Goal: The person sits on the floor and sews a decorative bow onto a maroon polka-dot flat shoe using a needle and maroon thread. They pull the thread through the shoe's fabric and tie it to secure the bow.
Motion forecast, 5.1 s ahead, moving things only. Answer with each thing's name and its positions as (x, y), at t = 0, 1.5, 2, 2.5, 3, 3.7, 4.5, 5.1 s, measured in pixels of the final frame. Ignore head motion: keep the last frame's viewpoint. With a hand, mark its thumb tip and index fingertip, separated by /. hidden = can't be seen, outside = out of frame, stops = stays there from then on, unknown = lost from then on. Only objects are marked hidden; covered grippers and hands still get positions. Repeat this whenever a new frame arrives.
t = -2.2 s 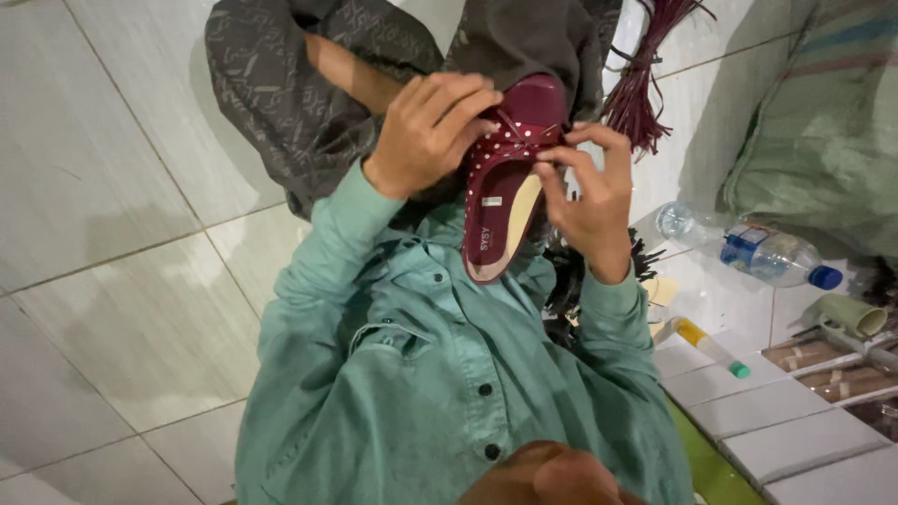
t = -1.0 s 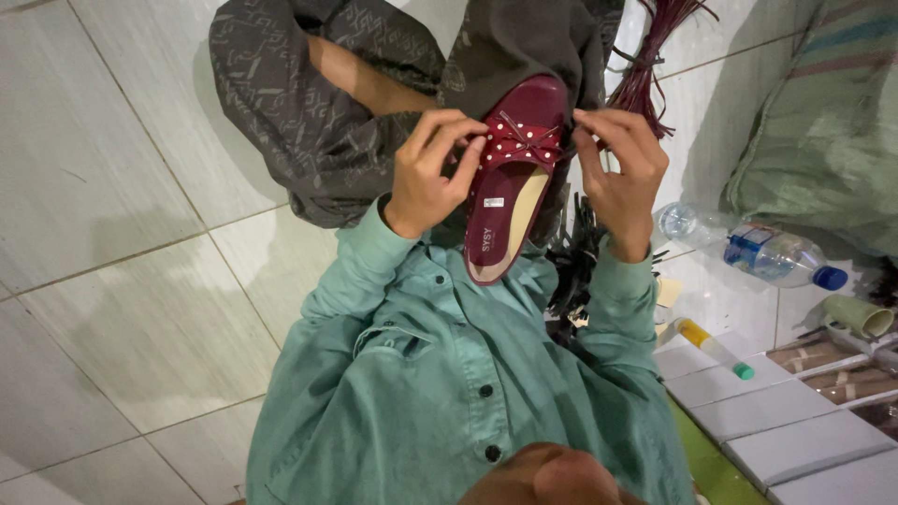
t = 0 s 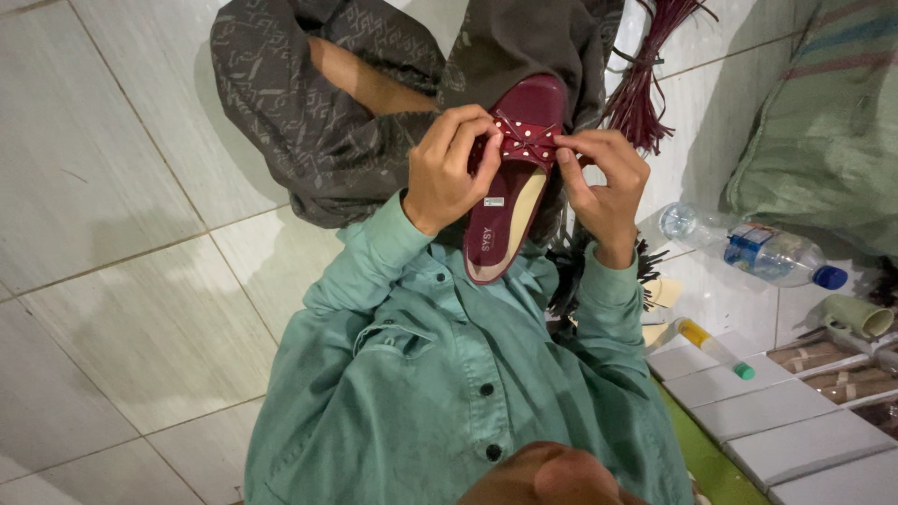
left hand: (497, 134)/(490, 126) (503, 115)/(497, 110) (507, 110)/(499, 102) (494, 146)/(496, 129) (495, 147)/(496, 128) (493, 107)/(491, 97) (512, 139)/(513, 125) (518, 124)/(513, 105)
right hand: (562, 147)/(563, 137) (538, 162)/(553, 167) (538, 162)/(553, 165) (567, 151)/(571, 140) (570, 140)/(575, 131) (581, 132)/(581, 120) (560, 152)/(579, 132) (541, 146)/(551, 134)

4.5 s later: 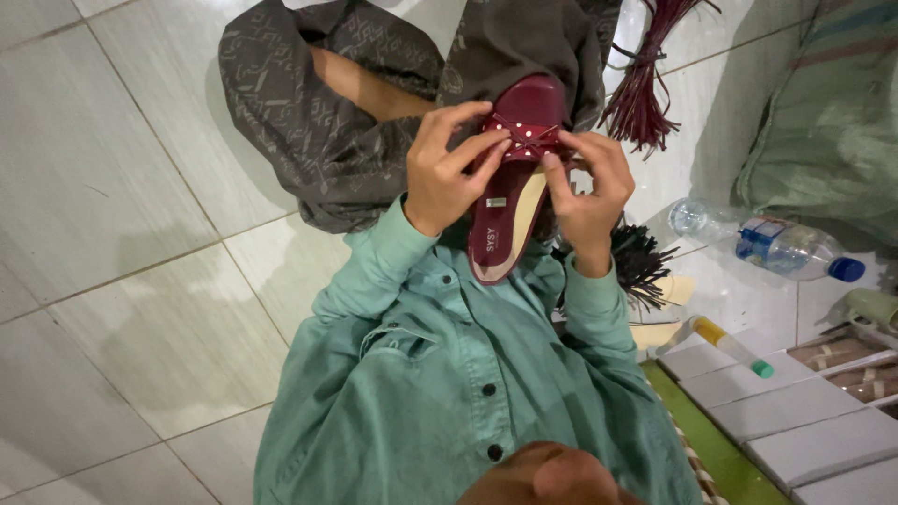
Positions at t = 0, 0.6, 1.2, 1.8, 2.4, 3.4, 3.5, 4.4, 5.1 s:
maroon polka-dot flat shoe with bow: (514, 177) (512, 181) (523, 179) (521, 180) (483, 167) (502, 155) (499, 154) (484, 160) (484, 158)
left hand: (498, 144)/(497, 131) (502, 129)/(495, 112) (490, 121)/(481, 106) (501, 143)/(495, 112) (450, 122)/(443, 81) (466, 131)/(453, 86) (476, 122)/(463, 81) (476, 103)/(472, 87) (472, 86)/(465, 80)
right hand: (547, 154)/(564, 134) (527, 149)/(535, 137) (546, 150)/(560, 137) (535, 168)/(587, 122) (502, 155)/(531, 101) (530, 142)/(548, 87) (523, 143)/(547, 91) (518, 142)/(528, 131) (520, 137)/(528, 136)

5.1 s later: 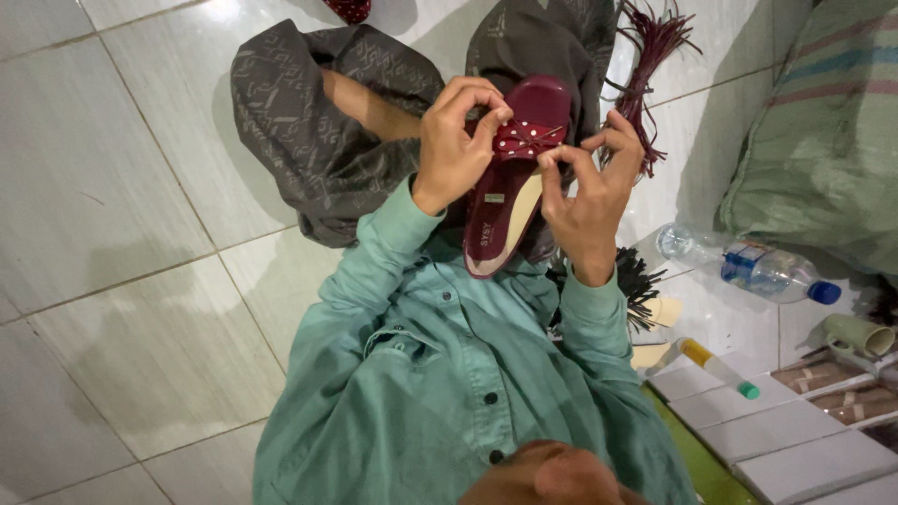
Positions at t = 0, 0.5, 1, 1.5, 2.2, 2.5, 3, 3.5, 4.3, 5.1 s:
maroon polka-dot flat shoe with bow: (511, 177) (512, 177) (513, 175) (517, 174) (525, 170) (535, 150) (653, 35) outside outside outside
maroon polka-dot flat shoe: hidden hidden hidden hidden hidden hidden hidden outside outside (517, 93)
bundle of maroon strips: (636, 91) (636, 91) (636, 91) (636, 91) (636, 91) (636, 91) (636, 91) (636, 91) outside (617, 25)
left hand: (503, 111)/(497, 106) (509, 116)/(503, 108) (502, 137)/(494, 118) (504, 136)/(498, 122) (513, 164)/(490, 111) (528, 137)/(502, 85) outside outside (487, 75)/(467, 44) (467, 205)/(473, 196)
right hand: (544, 159)/(553, 158) (532, 144)/(541, 135) (574, 157)/(584, 141) (575, 157)/(580, 142) (551, 186)/(573, 143) (548, 177)/(587, 118) (669, 27)/outside outside outside (695, 20)/(697, 27)

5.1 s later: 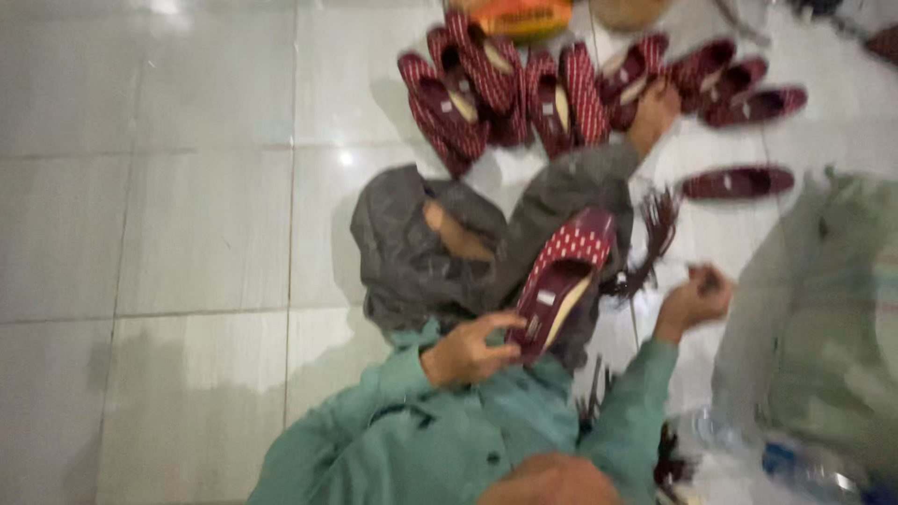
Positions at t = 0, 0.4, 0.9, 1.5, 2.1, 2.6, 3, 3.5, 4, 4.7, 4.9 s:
maroon polka-dot flat shoe: (561, 282) (554, 284) (539, 291) (546, 302) (558, 304) stops
single thin maroon strip: hidden (703, 255) (703, 247) (637, 255) (597, 309) (615, 327) (617, 327) (593, 336) (635, 298) (632, 286) (625, 285)
left hand: (510, 355)/(516, 348) (504, 372)/(503, 356) (507, 391)/(505, 364) (550, 330)/(551, 316) (537, 334)/(551, 323) (546, 352)/(554, 344) (549, 343)/(549, 331) (547, 349)/(542, 339) (532, 353)/(528, 344) (518, 359)/(520, 349) (517, 349)/(520, 334)
right hand: (710, 259)/(712, 263) (720, 268)/(723, 273) (731, 252)/(733, 259) (658, 271)/(663, 275) (596, 297)/(614, 289) (572, 346)/(567, 337) (574, 335)/(570, 331) (589, 331)/(588, 338) (687, 271)/(672, 269) (677, 250)/(674, 252) (690, 257)/(685, 255)

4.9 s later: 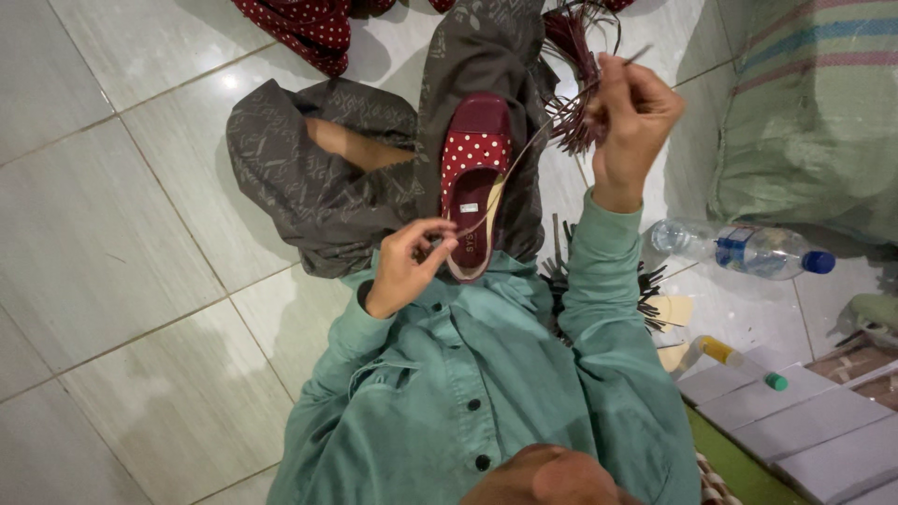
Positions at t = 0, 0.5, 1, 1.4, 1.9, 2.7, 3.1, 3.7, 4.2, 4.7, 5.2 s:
maroon polka-dot flat shoe: (474, 184) (474, 184) (473, 176) (480, 165) (476, 165) stops
single thin maroon strip: (544, 130) (683, 115) (537, 112) (536, 91) (511, 86) (504, 81) (494, 88) stops
left hand: (453, 243)/(451, 226) (456, 237)/(456, 226) (489, 191)/(491, 157) (495, 177)/(505, 155) (495, 167)/(506, 154) (483, 161)/(498, 163) (488, 159)/(502, 159) (491, 160)/(502, 158) stops
right hand: (609, 69)/(602, 69) (771, 204)/(726, 175) (517, 145)/(548, 147) (513, 132)/(542, 136) (502, 138)/(522, 137) (493, 138)/(504, 126) (498, 139)/(494, 122) (504, 142)/(499, 124) stops

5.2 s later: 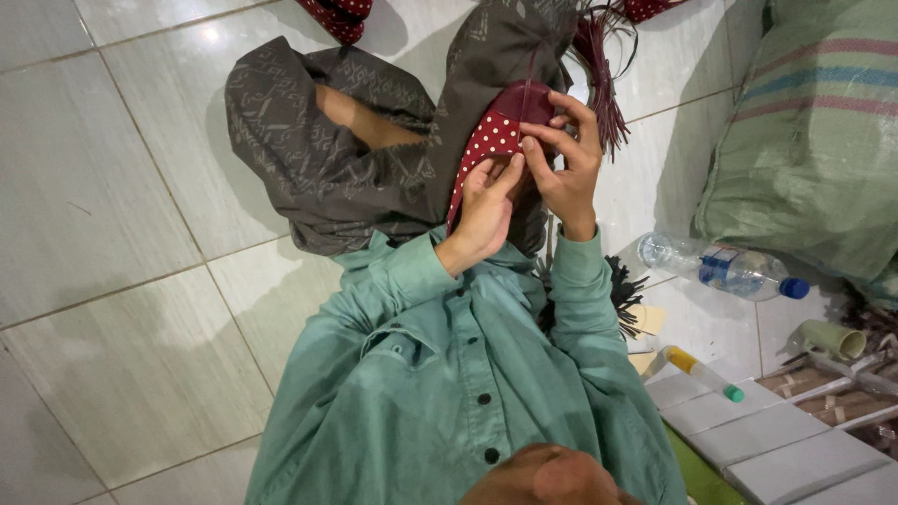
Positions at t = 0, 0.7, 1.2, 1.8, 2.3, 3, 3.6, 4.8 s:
left hand: (514, 160)/(521, 155) (516, 166)/(518, 160) (521, 169)/(521, 158) (502, 152)/(517, 160) (498, 148)/(513, 165) (499, 152)/(517, 157) (499, 151)/(515, 156) (507, 155)/(522, 156)
right hand: (526, 140)/(528, 124) (531, 160)/(523, 140) (531, 153)/(532, 138) (521, 154)/(533, 146) (531, 152)/(536, 141) (527, 141)/(539, 129) (519, 156)/(530, 135) (515, 177)/(520, 176)

